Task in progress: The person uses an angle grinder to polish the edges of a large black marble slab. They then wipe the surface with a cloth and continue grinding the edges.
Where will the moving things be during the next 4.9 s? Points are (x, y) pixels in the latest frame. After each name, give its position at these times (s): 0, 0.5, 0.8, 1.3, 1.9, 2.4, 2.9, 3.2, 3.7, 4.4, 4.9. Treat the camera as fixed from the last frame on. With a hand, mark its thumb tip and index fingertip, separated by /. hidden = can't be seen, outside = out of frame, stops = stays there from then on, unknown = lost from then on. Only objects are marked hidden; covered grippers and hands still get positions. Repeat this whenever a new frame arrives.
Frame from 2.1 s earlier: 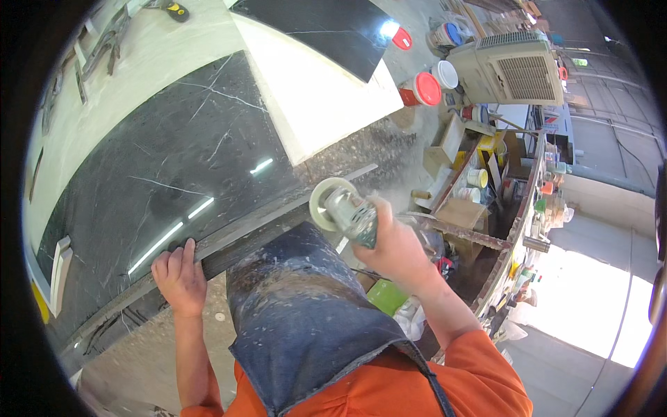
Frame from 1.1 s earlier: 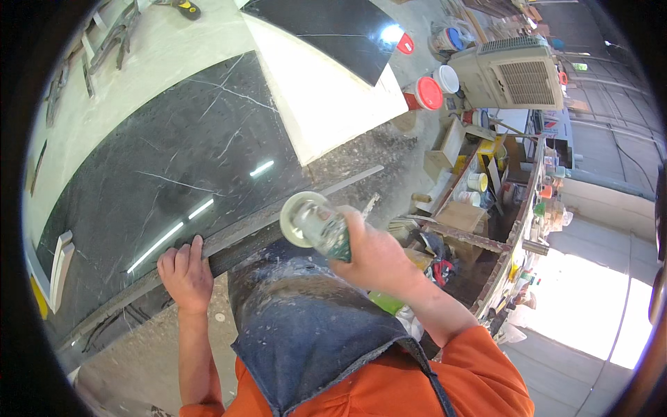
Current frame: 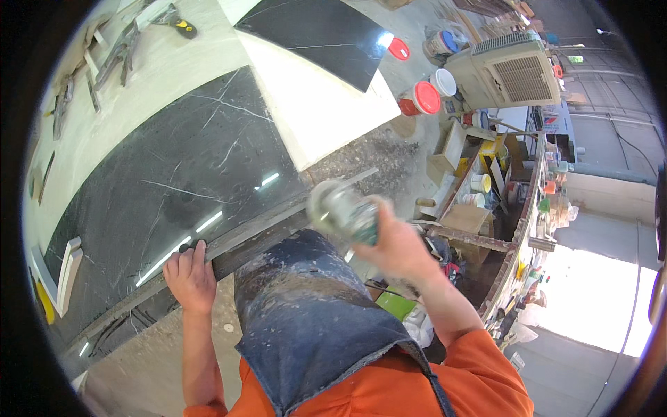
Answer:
green angle grinder: (349, 213) (387, 198) (382, 198) (375, 203) (378, 201) (374, 205) (375, 203) (361, 212) (354, 218) (295, 250) (371, 207)
right hand: (361, 246)/(375, 203) (390, 226)/(410, 193) (382, 229)/(403, 196) (381, 232)/(400, 198) (382, 229)/(404, 199) (381, 231)/(403, 202) (380, 232)/(400, 203) (369, 239)/(389, 207) (362, 249)/(381, 212) (314, 281)/(317, 230) (379, 235)/(396, 195)

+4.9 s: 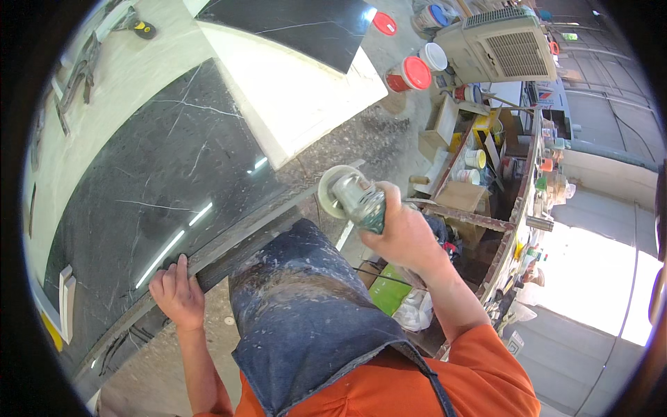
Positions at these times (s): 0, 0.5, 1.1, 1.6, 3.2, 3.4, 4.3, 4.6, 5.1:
green angle grinder: (357, 200) (410, 179) (319, 222) (372, 190) (367, 197) (368, 196) (369, 192) (361, 199) (361, 201)
right hand: (367, 230)/(384, 185) (405, 208)/(428, 174) (338, 253)/(342, 203) (381, 220)/(396, 178) (373, 231)/(389, 188) (375, 229)/(392, 186) (376, 222)/(397, 182) (372, 226)/(391, 187) (373, 230)/(390, 188)

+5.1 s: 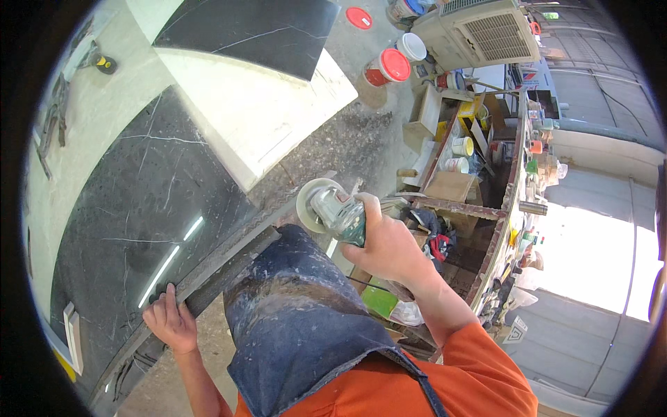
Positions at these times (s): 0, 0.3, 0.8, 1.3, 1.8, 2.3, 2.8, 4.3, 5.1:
green angle grinder: (337, 213) (336, 212) (343, 209) (342, 208) (306, 240) (343, 206) (299, 243) (344, 203) (307, 239)
right hand: (351, 242)/(366, 196) (351, 238)/(369, 195) (353, 237)/(372, 196) (351, 239)/(370, 198) (323, 271)/(335, 221) (350, 239)/(372, 197) (320, 274)/(330, 223) (356, 233)/(372, 188) (323, 268)/(331, 219)

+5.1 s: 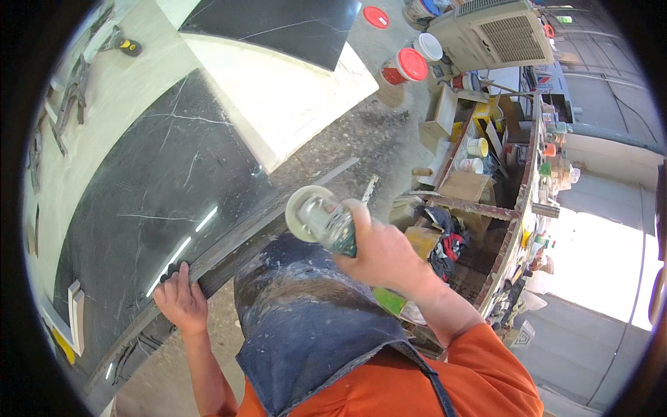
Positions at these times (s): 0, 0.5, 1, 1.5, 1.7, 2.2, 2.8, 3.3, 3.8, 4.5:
green angle grinder: (327, 222) (364, 194) (362, 191) (359, 193) (356, 199) (363, 192) (360, 193) (360, 194) (347, 204) (359, 193)
right hand: (342, 252)/(352, 204) (371, 224)/(392, 183) (371, 223)/(393, 182) (370, 223)/(389, 186) (366, 227)/(386, 188) (371, 223)/(390, 185) (366, 227)/(385, 188) (364, 228)/(383, 187) (361, 231)/(380, 192) (368, 225)/(388, 186)

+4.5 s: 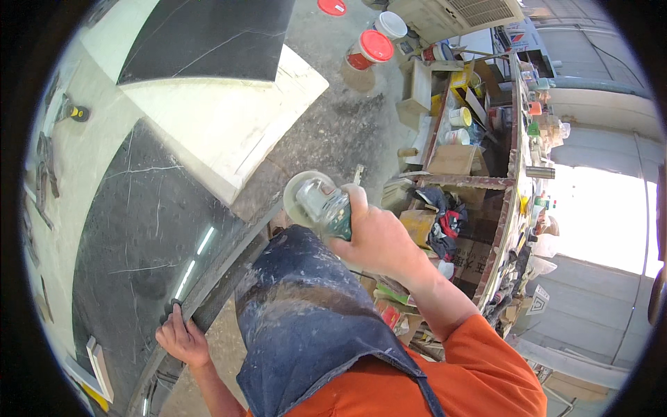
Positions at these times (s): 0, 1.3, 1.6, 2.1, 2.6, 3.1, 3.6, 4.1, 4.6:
green angle grinder: (324, 205) (325, 208) (298, 237) (326, 205) (293, 244) (286, 249) (306, 224) (319, 207) (298, 232)
right hand: (338, 236)/(353, 192) (339, 236)/(355, 192) (318, 269)/(324, 219) (341, 236)/(354, 190) (316, 273)/(320, 225) (310, 275)/(313, 227) (326, 253)/(333, 204) (339, 236)/(348, 190) (320, 265)/(325, 214)

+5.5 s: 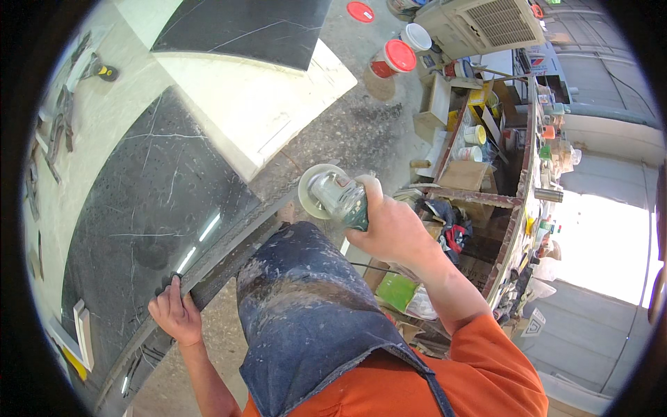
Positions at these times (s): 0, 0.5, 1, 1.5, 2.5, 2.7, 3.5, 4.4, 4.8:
green angle grinder: (339, 197) (352, 188) (290, 241) (322, 216) (243, 282) (251, 274) (336, 199) (319, 217) (341, 195)
right hand: (354, 229)/(366, 182) (364, 219)/(378, 173) (314, 271)/(316, 219) (340, 245)/(350, 196) (274, 305)/(259, 256) (280, 301)/(267, 248) (353, 230)/(364, 182) (338, 247)/(348, 197) (352, 228)/(366, 183)

